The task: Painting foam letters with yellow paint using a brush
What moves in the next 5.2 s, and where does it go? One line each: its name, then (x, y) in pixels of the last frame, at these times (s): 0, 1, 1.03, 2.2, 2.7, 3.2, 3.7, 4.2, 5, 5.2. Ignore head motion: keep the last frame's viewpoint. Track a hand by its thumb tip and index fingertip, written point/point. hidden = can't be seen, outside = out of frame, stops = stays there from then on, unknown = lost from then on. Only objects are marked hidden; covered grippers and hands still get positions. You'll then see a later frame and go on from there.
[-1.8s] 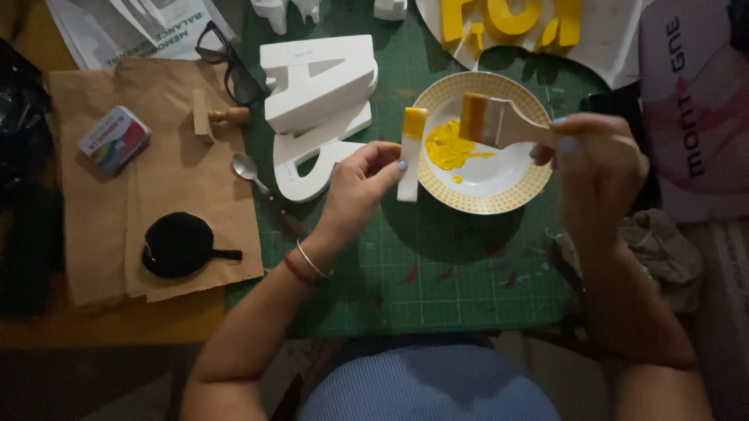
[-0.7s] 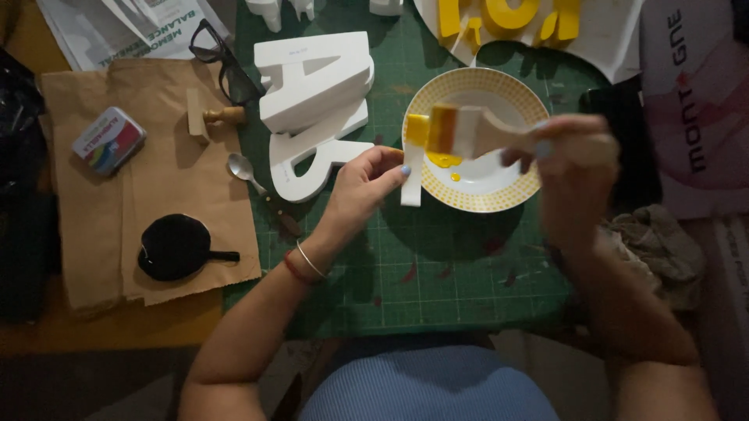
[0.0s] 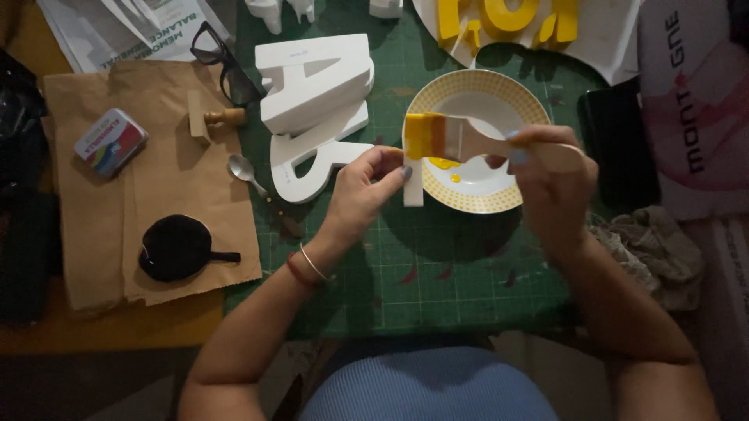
flat wooden paintbrush: (482, 143) (524, 141) (520, 142) (477, 184) (501, 166) (472, 152) (476, 153) (478, 159) (476, 156) (476, 165)
curved foam strip: (414, 160) (412, 156) (411, 155) (408, 146) (403, 139) (410, 151) (416, 140) (414, 133) stops
left hand: (409, 171)/(411, 155) (401, 169)/(404, 153) (401, 168)/(403, 152) (400, 162)/(393, 153) (396, 157)/(386, 150) (397, 166)/(403, 143) (407, 186)/(407, 136) (407, 179)/(413, 157) stops
right hand: (510, 152)/(506, 157) (581, 135)/(572, 135) (577, 135)/(567, 133) (504, 200)/(497, 209) (523, 183)/(513, 182) (503, 166)/(505, 157) (504, 176)/(506, 163) (511, 168)/(513, 169) (509, 162)/(502, 159) (502, 178)/(500, 174)

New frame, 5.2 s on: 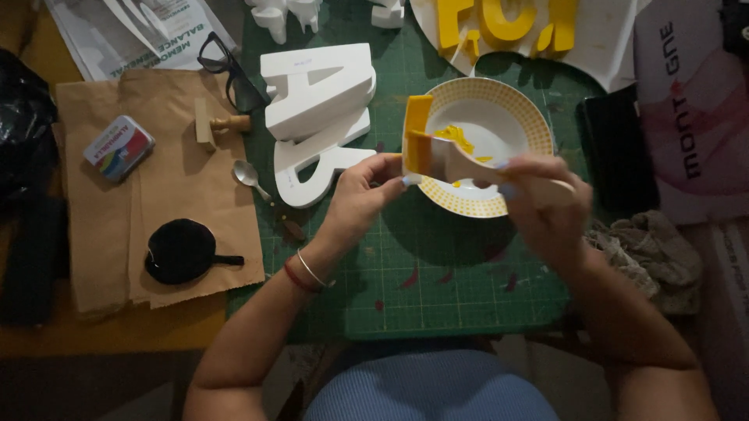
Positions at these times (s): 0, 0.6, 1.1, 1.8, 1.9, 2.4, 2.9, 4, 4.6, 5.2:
flat wooden paintbrush: (474, 170) (472, 162) (488, 165) (491, 156) (488, 151) (502, 141) (521, 137) (498, 161) (467, 170) (478, 168)
left hand: (409, 183)/(415, 161) (408, 181)/(415, 159) (409, 183)/(415, 159) (403, 184)/(411, 157) (407, 186)/(418, 159) (410, 191)/(428, 170) (408, 191)/(430, 170) (376, 157)/(373, 136) (390, 166)/(392, 152) (386, 167)/(391, 149)
right hand: (500, 183)/(498, 179) (506, 171)/(501, 167) (513, 166)/(512, 163) (532, 162)/(527, 150) (527, 150)/(524, 140) (556, 133)/(540, 124) (575, 127)/(560, 118) (513, 186)/(509, 179) (490, 188)/(477, 176) (501, 179)/(496, 176)

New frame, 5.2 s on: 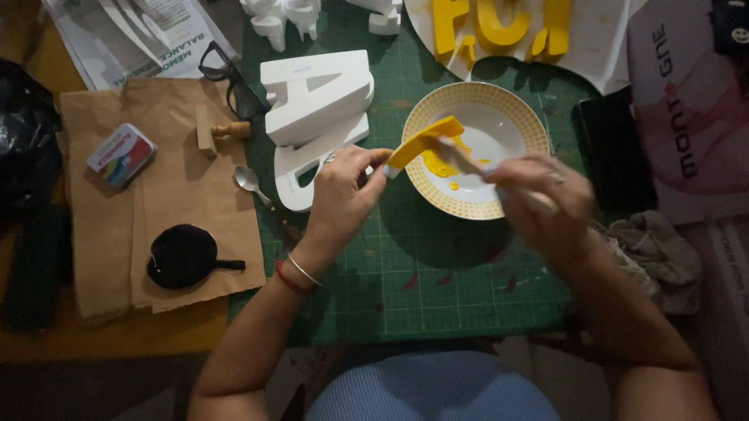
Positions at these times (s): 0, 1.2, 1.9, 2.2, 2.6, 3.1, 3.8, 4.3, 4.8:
flat wooden paintbrush: (477, 170) (480, 170) (510, 128) (498, 129) (518, 123) (530, 118) (540, 116) (532, 126) (515, 177)
curved foam strip: (420, 141) (421, 129) (410, 123) (417, 126) (431, 142) (437, 144) (435, 145) (434, 144) (442, 150)
left hand: (386, 170)/(391, 151) (385, 174)/(402, 152) (389, 172)/(401, 155) (390, 175)/(406, 158) (402, 190)/(422, 170) (407, 193)/(427, 181) (403, 192)/(424, 175) (402, 190)/(421, 170) (404, 194)/(426, 177)
right hand: (500, 180)/(495, 177) (508, 179)/(510, 167) (533, 121)/(528, 116) (521, 117)/(515, 113) (574, 115)/(558, 105) (582, 114)/(574, 104) (592, 107)/(579, 101) (585, 121)/(574, 115) (561, 173)/(563, 176)

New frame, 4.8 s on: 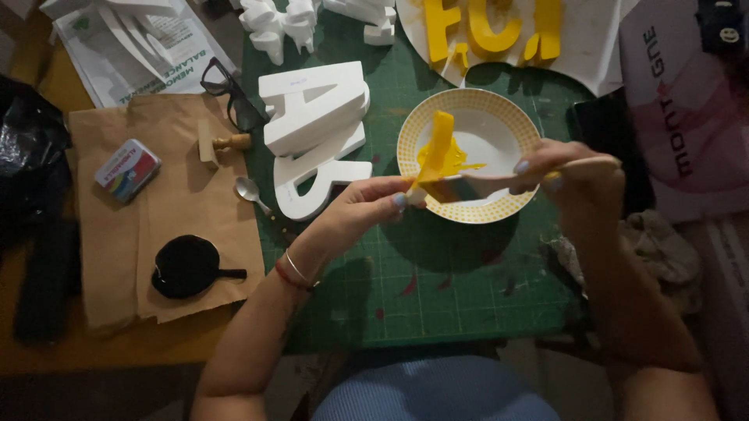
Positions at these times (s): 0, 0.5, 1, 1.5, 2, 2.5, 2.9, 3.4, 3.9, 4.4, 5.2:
flat wooden paintbrush: (506, 182) (555, 135) (480, 203) (498, 181) (497, 187) (501, 184) (491, 168) (455, 200) (459, 198) (472, 197) (462, 202)
curved foam strip: (435, 157) (443, 170) (428, 149) (432, 160) (416, 141) (402, 138) (394, 130) (366, 127) (367, 132) (369, 134) (363, 133)
left hand: (399, 201)/(420, 184) (402, 211)/(422, 195) (391, 195)/(412, 183) (400, 199)/(418, 182) (390, 187)/(407, 165) (388, 189)/(405, 171) (384, 185)/(401, 166) (380, 179)/(398, 155) (382, 183)/(397, 160) (382, 185)/(398, 158) (381, 180)/(394, 153)
right hand: (551, 177)/(552, 180) (601, 122)/(573, 129) (500, 216)/(487, 205) (520, 200)/(510, 186) (534, 191)/(516, 186) (528, 176)/(539, 189) (522, 181)/(526, 177) (475, 220)/(474, 205) (487, 216)/(481, 200) (500, 215)/(496, 204) (489, 216)/(479, 207)

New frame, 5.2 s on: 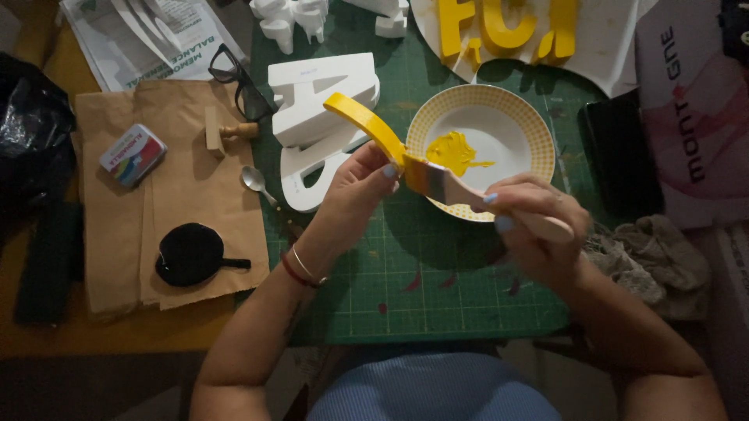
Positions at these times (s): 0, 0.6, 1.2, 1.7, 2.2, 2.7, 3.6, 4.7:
flat wooden paintbrush: (472, 198) (492, 176) (487, 193) (477, 186) (506, 167) (522, 175) (494, 185) (484, 184)
curved foam strip: (372, 125) (385, 138) (377, 131) (374, 130) (404, 131) (428, 142) (446, 147) (447, 135)
left hand: (390, 174)/(403, 146) (395, 188)/(414, 160) (391, 182)/(408, 152) (390, 178)/(408, 153) (404, 186)/(418, 165) (413, 191)/(419, 172) (407, 186)/(416, 168) (401, 178)/(393, 138)
right hand: (499, 213)/(489, 203) (523, 204)/(516, 190) (517, 212)/(511, 198) (501, 212)/(495, 200) (550, 199)/(549, 188) (576, 176)/(555, 167) (528, 186)/(514, 175) (508, 191)/(492, 186)

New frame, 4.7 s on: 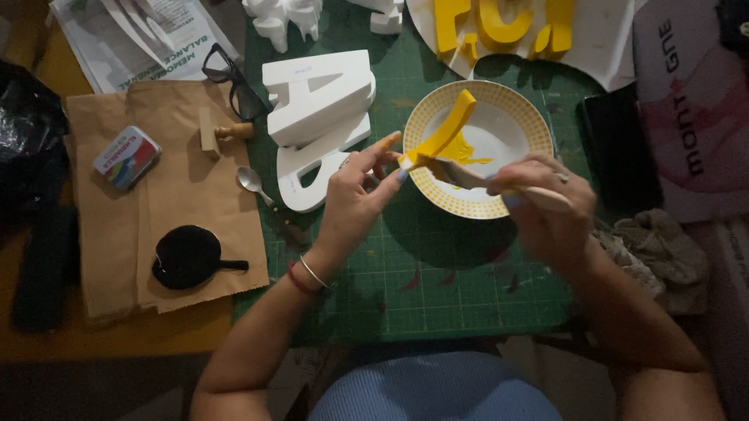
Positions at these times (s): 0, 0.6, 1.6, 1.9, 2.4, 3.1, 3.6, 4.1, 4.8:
flat wooden paintbrush: (482, 181) (491, 177) (487, 177) (489, 178) (512, 182) (451, 218) (441, 201) (529, 141) (468, 191)
curved foam strip: (445, 132) (455, 141) (459, 151) (460, 151) (438, 141) (434, 136) (429, 131) (434, 138) (430, 127)
left hand: (399, 176)/(390, 136) (407, 179)/(404, 150) (411, 184)/(418, 161) (411, 187)/(420, 160) (405, 176)/(392, 146) (404, 176)/(399, 144) (403, 175)/(395, 139) (391, 169)/(352, 107) (390, 172)/(365, 117)
right hand: (507, 189)/(491, 183) (520, 176)/(511, 173) (513, 175)/(502, 165) (514, 181)/(503, 168) (539, 187)/(532, 194) (470, 242)/(460, 228) (449, 221)/(442, 215) (560, 155)/(551, 142) (479, 196)/(475, 193)

